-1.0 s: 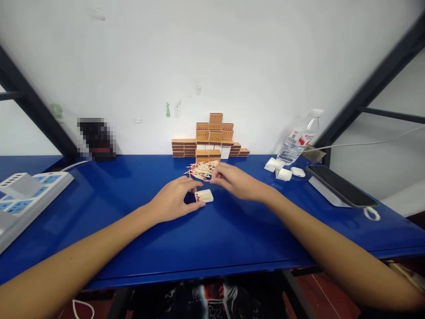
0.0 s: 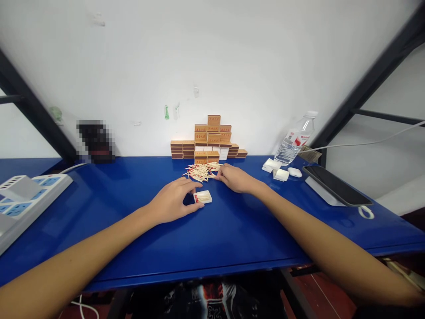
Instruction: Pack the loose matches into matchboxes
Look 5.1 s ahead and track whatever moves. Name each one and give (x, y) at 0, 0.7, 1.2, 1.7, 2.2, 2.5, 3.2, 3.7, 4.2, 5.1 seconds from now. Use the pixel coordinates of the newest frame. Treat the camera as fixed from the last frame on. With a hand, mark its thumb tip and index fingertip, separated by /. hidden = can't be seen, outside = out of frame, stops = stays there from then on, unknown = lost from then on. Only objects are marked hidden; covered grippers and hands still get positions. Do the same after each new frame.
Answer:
red-tipped match: hidden (209, 183) (204, 196) hidden hidden hidden hidden hidden hidden hidden
red-tipped match: hidden hidden hidden hidden hidden hidden (218, 187) (216, 186) (203, 195) hidden
left hand: (203, 204)/(204, 188) (202, 203)/(203, 177) (203, 205)/(206, 178) (203, 204)/(205, 179) (203, 204)/(206, 178) (203, 204)/(206, 180) stops
right hand: (216, 176)/(220, 179) (215, 183)/(221, 188) (210, 198)/(209, 199) (211, 192)/(212, 195) (213, 194)/(213, 197) (213, 190)/(214, 193) (220, 183)/(225, 185) (218, 185)/(222, 189) (206, 190)/(208, 192) (215, 181)/(215, 180)

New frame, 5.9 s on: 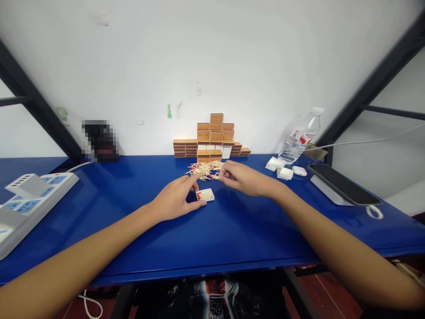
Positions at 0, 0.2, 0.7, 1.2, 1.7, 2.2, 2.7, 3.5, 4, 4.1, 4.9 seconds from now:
red-tipped match: (216, 177) (206, 189) hidden hidden hidden hidden hidden hidden hidden hidden hidden
left hand: (205, 202)/(207, 174) (204, 202)/(206, 170) (206, 204)/(208, 173) (206, 204)/(208, 173) (205, 204)/(208, 174) (205, 204)/(208, 174) (206, 204)/(208, 175) (206, 204)/(210, 177) (207, 203)/(209, 190) (207, 204)/(209, 190) (203, 199)/(206, 172)
right hand: (221, 178)/(223, 182) (213, 190)/(214, 192) (209, 190)/(203, 191) (209, 193)/(208, 194) (207, 195)/(204, 197) (221, 196)/(221, 199) (214, 195)/(214, 197) (218, 180)/(218, 184) (220, 174)/(223, 175) (220, 173)/(222, 175) (209, 174)/(210, 175)

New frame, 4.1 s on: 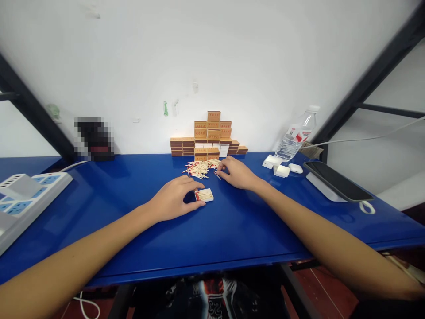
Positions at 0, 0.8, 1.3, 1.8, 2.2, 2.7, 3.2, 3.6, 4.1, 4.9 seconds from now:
red-tipped match: hidden (208, 171) (206, 174) (212, 176) (203, 191) hidden hidden hidden hidden hidden
red-tipped match: hidden hidden hidden hidden hidden hidden hidden hidden (210, 178) (203, 192)
left hand: (205, 202)/(207, 188) (201, 197)/(204, 171) (202, 197)/(203, 167) (204, 199)/(206, 179) (202, 200)/(205, 177) (203, 201)/(205, 178) (204, 201)/(206, 178) (207, 206)/(213, 181) (201, 196)/(202, 167) (203, 201)/(205, 172)
right hand: (218, 172)/(220, 174) (207, 173)/(208, 173) (208, 175)/(210, 179) (215, 175)/(218, 179) (206, 189)/(206, 192) (210, 192)/(211, 193) (207, 194)/(211, 196) (203, 177)/(208, 176) (213, 178)/(219, 181) (210, 192)/(209, 194)

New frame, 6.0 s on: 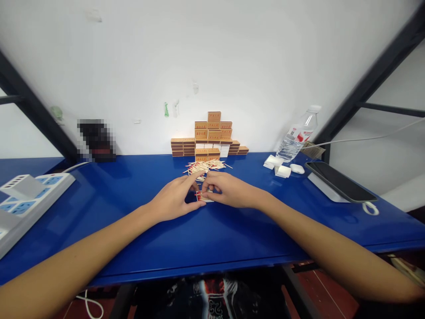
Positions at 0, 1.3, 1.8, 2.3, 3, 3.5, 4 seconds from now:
right hand: (205, 196)/(206, 197) (208, 180)/(211, 182) (209, 180)/(212, 182) (207, 191)/(209, 192) (207, 195)/(209, 194) (203, 187)/(206, 188) (206, 179)/(210, 182)

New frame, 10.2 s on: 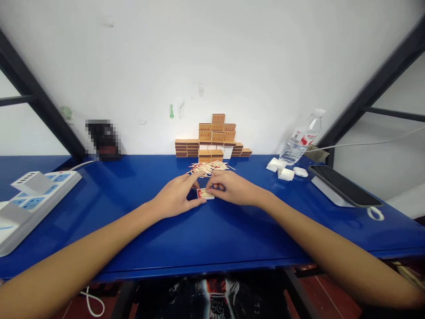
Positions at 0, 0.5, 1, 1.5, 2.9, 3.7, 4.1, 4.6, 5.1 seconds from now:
white matchbox tray with matches: (205, 194) (206, 194) (206, 194) (206, 194) (205, 191) (215, 176) (217, 174) (217, 174) (219, 177)
brown matchbox sleeve: (181, 141) (181, 141) (181, 141) (181, 141) (181, 141) (180, 140) (180, 141) (177, 140) (192, 135)
left hand: (205, 200)/(208, 174) (205, 200)/(208, 173) (205, 200)/(208, 174) (205, 199)/(208, 174) (204, 198)/(206, 171) (182, 146)/(176, 142) (183, 147)/(175, 140) (178, 145)/(173, 140) (196, 137)/(195, 135)
right hand: (209, 191)/(208, 193) (208, 191)/(211, 193) (208, 190)/(211, 192) (209, 193)/(210, 195) (210, 198)/(209, 188) (217, 183)/(224, 178) (219, 181)/(225, 176) (219, 180)/(226, 175) (221, 184)/(226, 178)

